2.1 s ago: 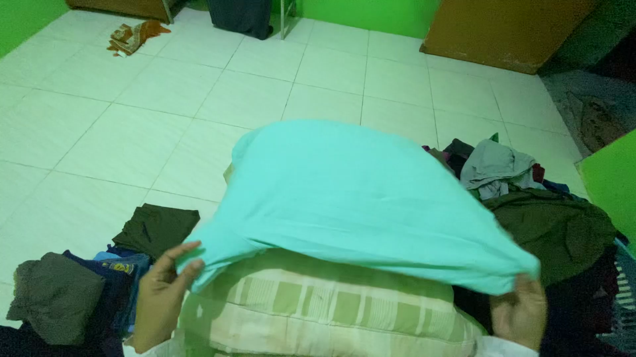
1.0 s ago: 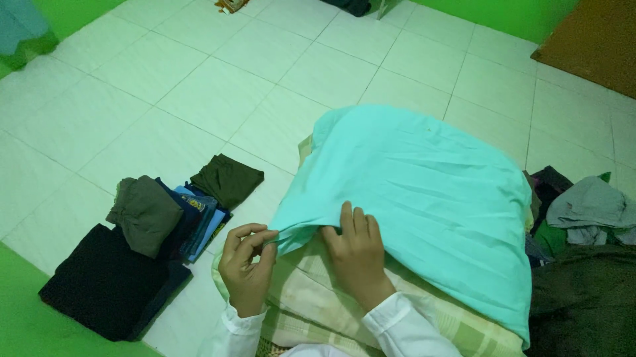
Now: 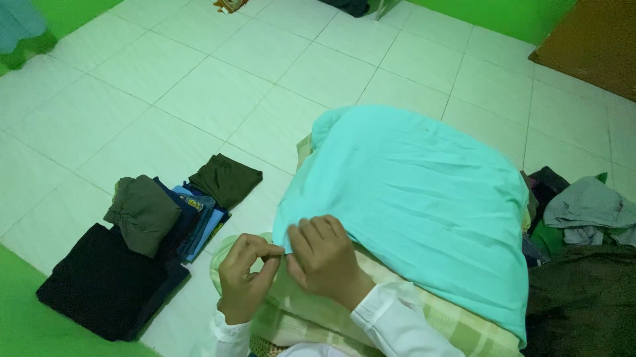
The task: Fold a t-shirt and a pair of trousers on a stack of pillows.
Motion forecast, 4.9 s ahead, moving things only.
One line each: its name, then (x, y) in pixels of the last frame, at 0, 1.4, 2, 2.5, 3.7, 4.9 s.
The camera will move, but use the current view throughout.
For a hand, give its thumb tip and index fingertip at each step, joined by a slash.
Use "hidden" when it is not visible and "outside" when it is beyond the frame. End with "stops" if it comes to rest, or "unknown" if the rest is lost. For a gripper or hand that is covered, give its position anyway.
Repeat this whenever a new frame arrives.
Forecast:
turquoise t-shirt with cartoon print: (412, 203) (404, 207) (403, 212) (414, 200) (426, 229) (417, 199)
left hand: (275, 254)/(277, 247) (287, 167)/(296, 169) (275, 200)/(280, 201) (273, 171)/(283, 167) (212, 202)/(226, 205) (266, 160)/(271, 164)
right hand: (291, 254)/(298, 227) (489, 292)/(510, 274) (526, 324)/(513, 321) (542, 330)/(543, 313) outside (572, 278)/(594, 250)

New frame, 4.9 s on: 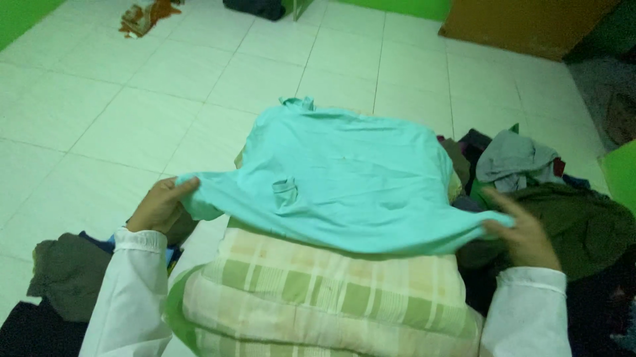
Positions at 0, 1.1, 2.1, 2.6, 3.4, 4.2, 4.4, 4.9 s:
turquoise t-shirt with cartoon print: (348, 180) (347, 198) (352, 221) (346, 221) (346, 219) (357, 219) (352, 220) (354, 254)
left hand: (191, 177)/(200, 179) (178, 222)/(181, 209) (279, 218)/(271, 206) (226, 215)/(217, 215) (299, 182)/(294, 151) (287, 116)/(278, 117) (281, 106)/(277, 100) (201, 210)/(198, 205)
right hand: (492, 218)/(505, 189) (507, 235)/(533, 216) (478, 240)/(474, 246) (480, 243)/(491, 238) (389, 209)/(388, 182) (418, 164)/(436, 158) (422, 170)/(438, 172) (507, 245)/(516, 244)

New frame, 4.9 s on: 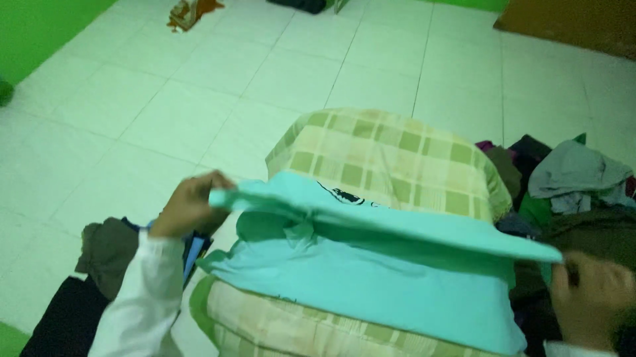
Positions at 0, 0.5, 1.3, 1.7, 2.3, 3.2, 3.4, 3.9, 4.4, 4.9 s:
turquoise t-shirt with cartoon print: (383, 258) (377, 255) (374, 256) (385, 255) (367, 249) (375, 252) stops
left hand: (236, 202)/(233, 196) (229, 253)/(226, 254) (247, 172)/(255, 174) (228, 159)/(228, 145) (242, 200)/(239, 183) (248, 247)/(240, 241) (228, 256)/(224, 253) (233, 278)/(235, 272) (239, 195)/(252, 202) (255, 194)/(245, 169)
right hand: (555, 265)/(566, 265) (549, 318)/(552, 308) (539, 248)/(533, 247) (594, 255)/(590, 259) (529, 269)/(540, 263) (313, 240)/(305, 227) (316, 241)/(308, 231) (303, 269)/(292, 242) (324, 231)/(315, 219) (323, 221)/(317, 206)

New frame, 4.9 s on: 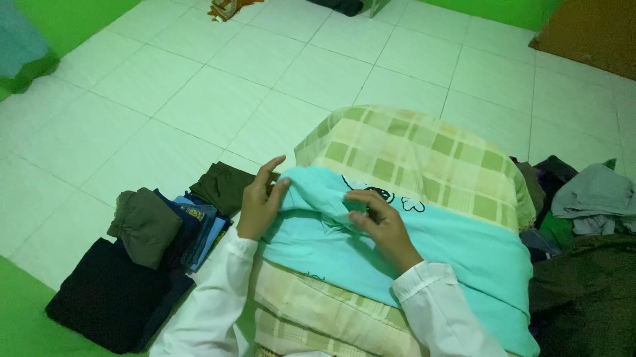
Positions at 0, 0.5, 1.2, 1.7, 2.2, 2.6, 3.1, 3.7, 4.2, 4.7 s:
turquoise t-shirt with cartoon print: (402, 248) (401, 248) (399, 252) (388, 254) (388, 249) (387, 250) (389, 247) (380, 244) (385, 248) (374, 241)
left hand: (290, 182)/(283, 158) (288, 173)/(285, 156) (290, 191)/(290, 171) (342, 231)/(347, 194) (335, 218)/(342, 208) (406, 265)/(422, 243) (409, 270)/(423, 248) (414, 281)/(426, 243) (427, 274)/(430, 239) (444, 243)/(450, 233)
right hand: (353, 215)/(348, 200) (358, 212)/(362, 209) (350, 242)/(355, 210) (523, 306)/(523, 273) (544, 336)/(538, 307) (518, 329)/(524, 293) (557, 336)/(550, 311) (517, 274)/(494, 263) (560, 294)/(551, 286) (492, 258)/(507, 236)

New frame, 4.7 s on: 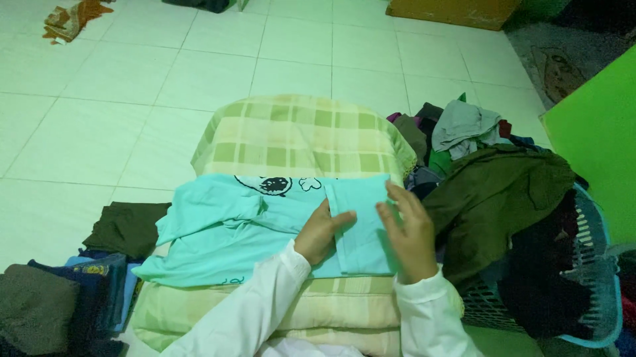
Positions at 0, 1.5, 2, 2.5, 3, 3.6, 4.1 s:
turquoise t-shirt with cartoon print: (283, 228) (299, 236) (277, 228) (274, 234) (269, 234) (298, 179) (285, 197)
left hand: (345, 208)/(350, 196) (354, 231)/(350, 197) (235, 225)/(241, 207) (222, 221)/(202, 191) (283, 247)/(264, 213) (215, 141)/(262, 141) (240, 157)/(229, 142)
right hand: (380, 207)/(387, 184) (350, 227)/(375, 175) (275, 252)/(279, 213) (314, 208)/(321, 180) (324, 218)/(328, 199) (300, 237)/(254, 223) (272, 225)/(266, 192)

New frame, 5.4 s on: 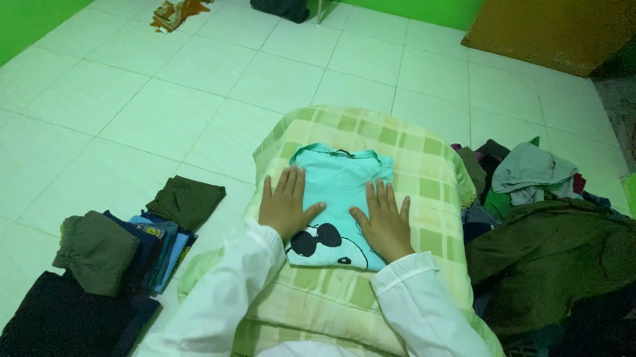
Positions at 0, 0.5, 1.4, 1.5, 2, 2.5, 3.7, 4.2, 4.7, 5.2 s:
turquoise t-shirt with cartoon print: (340, 208) (339, 209) (336, 207) (336, 206) (336, 208) (335, 207) (336, 205) (338, 203) (337, 200) (318, 214)
left hand: (324, 205)/(299, 169) (327, 182)/(321, 157) (292, 141)/(291, 138) (288, 138)/(288, 135) (294, 150)/(293, 144) (290, 148)/(290, 138) (335, 237)/(320, 198) (306, 216)/(282, 200) (285, 224)/(300, 226) (270, 227)/(276, 228)
right hand: (352, 209)/(370, 182) (350, 208)/(365, 181) (341, 214)/(349, 186) (341, 214)/(349, 186) (340, 215)/(349, 187) (340, 215)/(349, 187) (332, 229)/(334, 198) (325, 258)/(326, 216) (334, 257)/(319, 230) (362, 223)/(355, 200)

